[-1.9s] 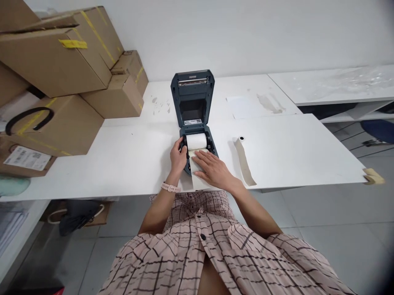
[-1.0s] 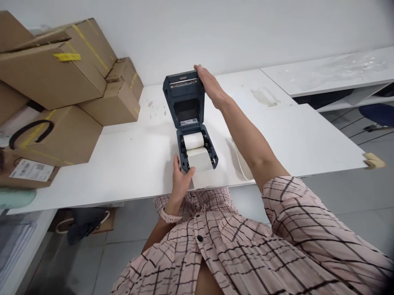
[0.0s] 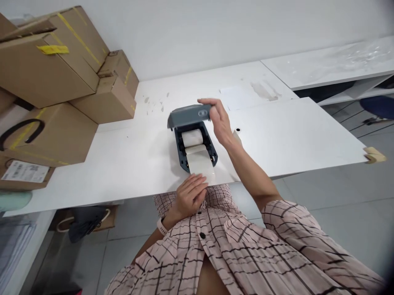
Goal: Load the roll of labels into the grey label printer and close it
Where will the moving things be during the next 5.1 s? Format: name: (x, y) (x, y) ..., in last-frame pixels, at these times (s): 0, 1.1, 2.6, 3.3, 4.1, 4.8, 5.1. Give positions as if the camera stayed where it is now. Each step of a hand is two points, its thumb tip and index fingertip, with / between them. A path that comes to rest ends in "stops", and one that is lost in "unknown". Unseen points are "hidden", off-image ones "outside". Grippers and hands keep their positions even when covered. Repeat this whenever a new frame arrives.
grey label printer with hinged lid: (192, 131) (194, 144) (194, 144) (189, 122) stops
large wide white label roll: (192, 138) (192, 138) (192, 138) (192, 138) (192, 139) (217, 122) (216, 126)
left hand: (203, 189)/(209, 182) (190, 168)/(180, 162) (178, 162)/(175, 150) (175, 135)/(170, 127) (180, 147)/(181, 145) stops
right hand: (213, 106)/(200, 101) (208, 152)/(211, 136) (218, 152)/(213, 141) (202, 92)/(206, 70) (194, 148)/(179, 133) (217, 131)/(214, 115) (244, 125)/(239, 116)

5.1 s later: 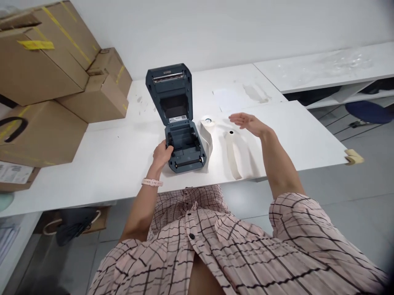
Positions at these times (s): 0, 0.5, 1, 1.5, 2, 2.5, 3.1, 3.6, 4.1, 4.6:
grey label printer with hinged lid: (177, 120) (177, 120) (177, 120) (177, 120) (177, 120) (177, 120) (177, 120) (178, 120) (184, 144) (186, 144)
small narrow white label roll: (230, 134) (194, 132) (181, 145) stops
left hand: (169, 148)/(172, 145) (170, 148)/(173, 145) (172, 147)/(174, 143) (175, 146)/(174, 137) (176, 145)/(173, 137) (177, 144)/(173, 137) (184, 150)/(178, 139) (185, 191)/(192, 185) (162, 153)/(154, 143) (177, 155)/(173, 147)
right hand: (233, 127)/(229, 118) (196, 140)/(189, 132) (182, 147)/(178, 144) (185, 161)/(180, 159) (181, 170)/(178, 164) (183, 171)/(178, 164) (185, 171)/(180, 167) (185, 48)/(176, 58) (193, 146)/(189, 135) unknown

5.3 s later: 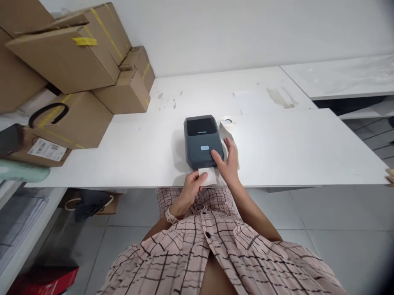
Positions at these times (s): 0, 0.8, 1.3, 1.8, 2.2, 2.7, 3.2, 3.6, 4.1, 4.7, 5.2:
grey label printer with hinged lid: (203, 142) (204, 136) (199, 119) stops
large wide white label roll: (227, 125) (227, 125) (227, 125) (227, 125) (227, 125) (227, 125) (228, 123) (229, 114) (201, 137) (197, 136) (201, 137)
small narrow white label roll: (201, 142) (201, 142) (201, 142) (201, 142) (232, 144) (248, 139) stops
left hand: (210, 172)/(206, 181) (182, 142)/(181, 130) (195, 142)/(187, 128) (190, 146)/(185, 128) (190, 145)/(185, 128) (190, 145)/(183, 129) (190, 144)/(182, 129) (190, 145)/(183, 129) (191, 141)/(182, 130) (191, 140)/(184, 129) (191, 139)/(187, 131)
right hand: (214, 151)/(224, 136) (230, 138)/(227, 122) (207, 92)/(213, 74) (201, 142)/(196, 144) (234, 150)/(224, 142) (247, 145)/(243, 137) (232, 131)/(225, 118) (228, 118)/(221, 107) (199, 146)/(195, 136) (198, 153)/(194, 143) (196, 173)/(195, 156)

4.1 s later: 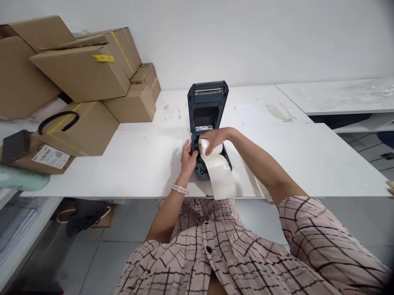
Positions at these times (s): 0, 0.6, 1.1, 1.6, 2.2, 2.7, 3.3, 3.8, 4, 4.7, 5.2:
grey label printer with hinged lid: (208, 129) (208, 129) (208, 129) (208, 129) (209, 143) (210, 151) (212, 152) (211, 151) (211, 151) (211, 152) (214, 143)
left hand: (197, 151)/(188, 139) (198, 150)/(191, 139) (198, 149)/(194, 140) (224, 182)/(225, 169) (197, 178)/(196, 168) (206, 161)/(197, 152) (201, 170)/(195, 160) (215, 187)/(213, 196) (217, 188)/(214, 199) (194, 164)/(191, 153) (187, 148)/(189, 138)
right hand: (206, 156)/(202, 146) (206, 162)/(201, 153) (205, 183)/(203, 165) (235, 130)/(225, 127) unknown

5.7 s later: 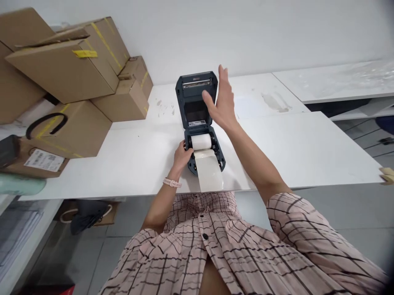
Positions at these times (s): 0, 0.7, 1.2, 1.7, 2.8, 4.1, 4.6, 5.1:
grey label printer with hinged lid: (199, 124) (200, 125) (200, 125) (200, 125) (200, 125) (200, 125) (198, 126) (203, 147)
large wide white label roll: (201, 142) (208, 139) (226, 129) stops
small narrow white label roll: (247, 145) (247, 145) (247, 145) hidden (202, 147) (202, 147) (202, 147) hidden
left hand: (192, 150)/(188, 141) (189, 150)/(190, 147) (189, 150)/(191, 148) (189, 150)/(190, 146) (196, 148)/(191, 140) (203, 156)/(183, 145) (187, 177)/(175, 165) (195, 157)/(181, 147)
right hand: (203, 97)/(212, 71) (210, 149)/(194, 123) (227, 134)/(223, 114) unknown

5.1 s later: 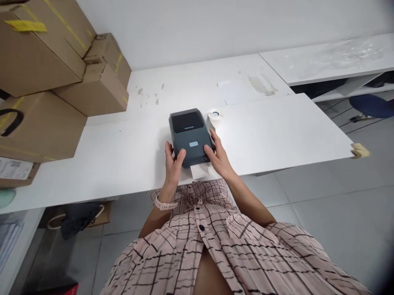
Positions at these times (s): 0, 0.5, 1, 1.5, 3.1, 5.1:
grey label printer with hinged lid: (191, 138) (192, 138) (193, 138) (186, 113) stops
large wide white label roll: (214, 117) (214, 117) (214, 117) (214, 117) (214, 117) (209, 108)
small narrow white label roll: hidden hidden hidden hidden (190, 140) (229, 127)
left hand: (182, 149)/(167, 139) (187, 149)/(177, 140) (198, 167)/(198, 182) (174, 164)/(179, 168) unknown
right hand: (205, 145)/(210, 127) (206, 146)/(209, 133) (206, 146)/(210, 135) (193, 155)/(190, 145) (192, 138)/(185, 140) (210, 118)/(203, 102)

